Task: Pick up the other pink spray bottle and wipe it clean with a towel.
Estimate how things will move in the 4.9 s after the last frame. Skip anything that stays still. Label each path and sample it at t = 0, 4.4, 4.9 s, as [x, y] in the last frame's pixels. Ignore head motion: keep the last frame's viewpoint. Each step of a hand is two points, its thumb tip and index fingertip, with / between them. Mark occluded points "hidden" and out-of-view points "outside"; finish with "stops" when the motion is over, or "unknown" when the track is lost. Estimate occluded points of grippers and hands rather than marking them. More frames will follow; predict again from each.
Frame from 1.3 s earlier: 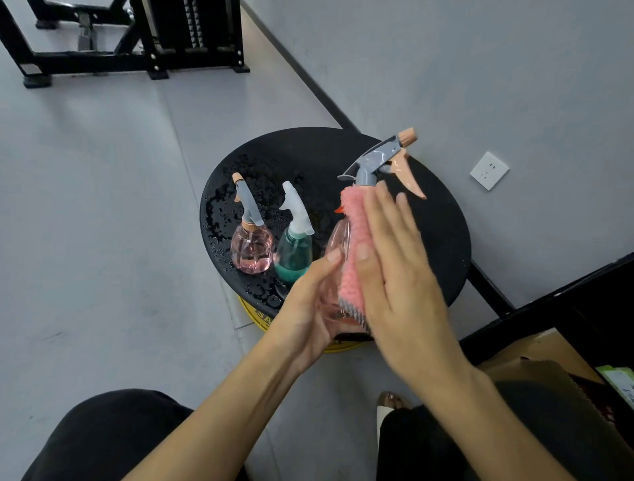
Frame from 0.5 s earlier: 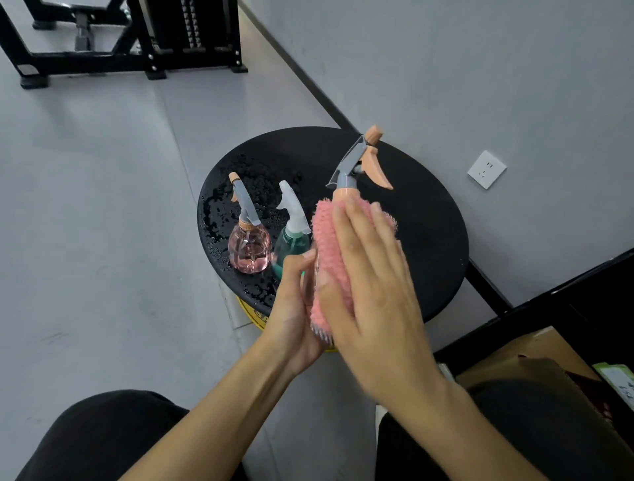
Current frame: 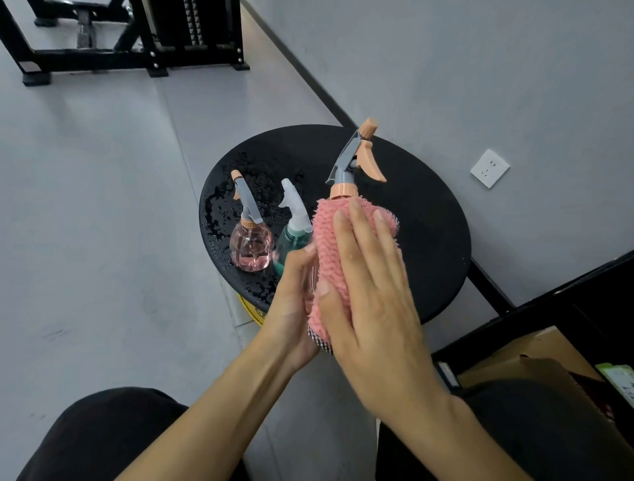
pink spray bottle with grey and peach trigger: [339, 266] [357, 273] [355, 283]
pink towel: [339, 258] [398, 186] [377, 197]
left hand: [326, 242]/[357, 245] [329, 255]/[375, 273] [354, 258]/[388, 270]
right hand: [326, 278]/[337, 204] [417, 183]/[412, 145] [337, 232]/[351, 168]

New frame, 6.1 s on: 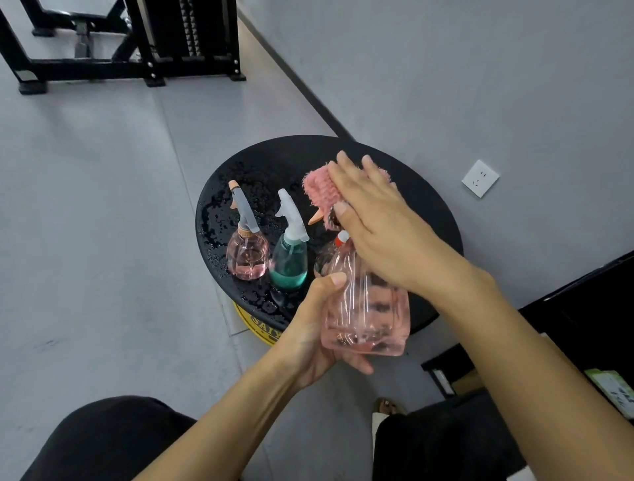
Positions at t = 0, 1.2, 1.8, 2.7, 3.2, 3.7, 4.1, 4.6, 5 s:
pink towel: [332, 190] [349, 194] [341, 212] [331, 204] [337, 188] [336, 195] [340, 200] [338, 211] [343, 217]
left hand: [349, 277]/[385, 273] [364, 300]/[391, 275] [362, 296]/[387, 281] [381, 314]/[391, 284] [379, 314]/[386, 277] [381, 310]/[386, 278] [369, 307]/[380, 280] [364, 298]/[374, 269] [365, 302]/[379, 277]
right hand: [339, 199]/[334, 155] [365, 214]/[353, 171] [354, 229]/[336, 190] [338, 202]/[328, 157] [336, 212]/[339, 157] [344, 207]/[332, 165] [348, 217]/[335, 179] [354, 223]/[337, 193] [364, 218]/[344, 194]

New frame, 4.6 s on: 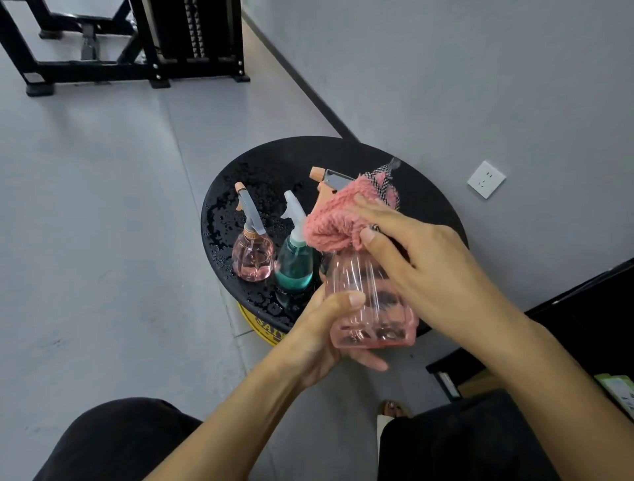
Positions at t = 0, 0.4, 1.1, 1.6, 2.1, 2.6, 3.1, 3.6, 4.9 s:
pink towel: [347, 214] [351, 221] [358, 240] [357, 256] [356, 249] [355, 229] [359, 223] [379, 217] [355, 241]
left hand: [374, 302]/[382, 272] [376, 307]/[387, 280] [372, 299]/[376, 265] [340, 278]/[389, 270] [345, 282]/[392, 274] [346, 281]/[389, 264] [352, 279]/[395, 275] [375, 314]/[399, 280] [361, 303]/[382, 288]
right hand: [364, 227]/[345, 196] [373, 221]/[353, 197] [392, 232]/[358, 218] [359, 280]/[353, 227] [364, 263]/[366, 212] [365, 237]/[368, 182] [374, 230]/[374, 183] [398, 227]/[399, 182] [363, 259]/[355, 208]

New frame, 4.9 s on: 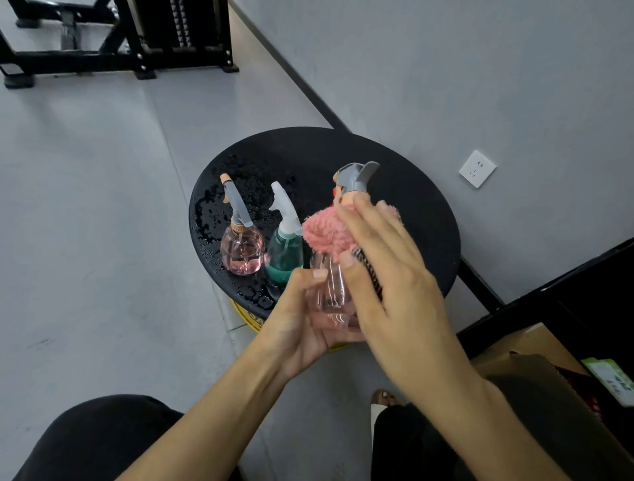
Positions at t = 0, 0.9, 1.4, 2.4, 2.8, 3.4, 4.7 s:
pink spray bottle with grey and peach trigger: [343, 273] [354, 275] [348, 275] [336, 260] [371, 281] [361, 279] [359, 277]
pink towel: [339, 230] [351, 221] [350, 239] [355, 237] [372, 217] [352, 227] [343, 240]
left hand: [343, 293]/[367, 278] [342, 290]/[381, 274] [333, 293]/[372, 275] [318, 263]/[364, 254] [352, 294]/[389, 271] [313, 250]/[382, 266] [319, 246]/[375, 252]
right hand: [346, 249]/[339, 197] [367, 234]/[368, 180] [359, 265]/[358, 205] [366, 270]/[370, 211] [389, 231]/[384, 180] [361, 239]/[364, 184] [350, 255]/[341, 209]

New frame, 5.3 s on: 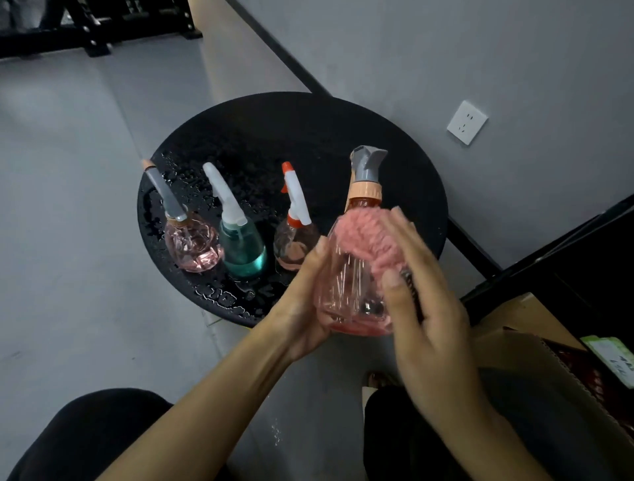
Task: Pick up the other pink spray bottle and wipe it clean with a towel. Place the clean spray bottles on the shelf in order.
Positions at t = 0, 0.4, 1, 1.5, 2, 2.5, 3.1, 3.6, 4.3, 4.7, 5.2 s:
pink spray bottle with grey and peach trigger: [357, 268] [401, 227] [378, 225] [376, 226] [420, 225] [420, 225] [420, 225] [420, 225] [420, 225] [387, 232] [388, 237]
pink towel: [372, 241] [412, 243] [392, 235] [398, 230] [423, 237] [439, 258] [431, 251] [395, 255] [401, 265] stops
left hand: [344, 243]/[386, 244] [392, 242]/[401, 236] [379, 261]/[364, 235] [373, 263]/[356, 222] [367, 252]/[348, 223] [445, 263]/[449, 229] [445, 231]/[444, 220] [400, 264]/[401, 261] [391, 280]/[396, 261] [374, 236]/[355, 210] [368, 229]/[366, 221]
right hand: [386, 270]/[385, 211] [424, 248]/[409, 220] [407, 222]/[390, 215] [428, 214]/[414, 206] [456, 202]/[437, 210] [479, 239]/[465, 240] [469, 229]/[476, 229] [420, 276]/[415, 266] [437, 245]/[430, 242] [424, 253]/[413, 253] [428, 260]/[418, 262]

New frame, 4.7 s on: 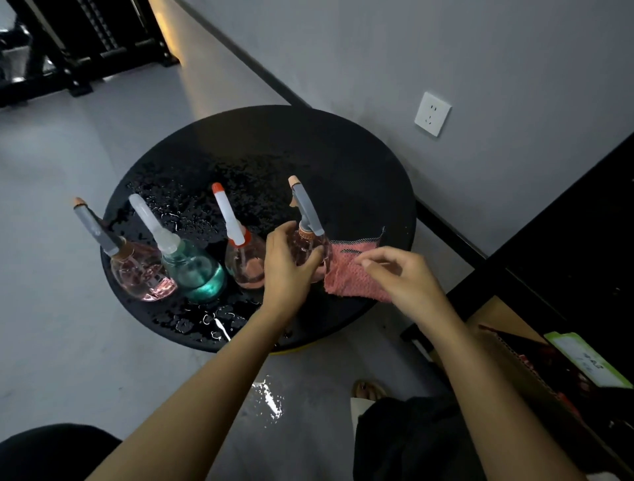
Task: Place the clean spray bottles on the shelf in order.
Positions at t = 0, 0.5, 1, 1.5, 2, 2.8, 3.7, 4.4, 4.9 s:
pink spray bottle with grey and peach trigger: [310, 246] [310, 251] [370, 295] hidden outside outside outside hidden hidden
left hand: [320, 247]/[298, 223] [313, 241]/[311, 233] [351, 250]/[348, 222] outside outside outside [372, 289]/[399, 278] [246, 263]/[225, 231] [252, 243]/[244, 233]
right hand: [365, 261]/[354, 261] [371, 267]/[358, 271] [442, 300]/[419, 302] outside outside outside [469, 333]/[440, 343] [296, 289]/[278, 294] [293, 288]/[275, 293]

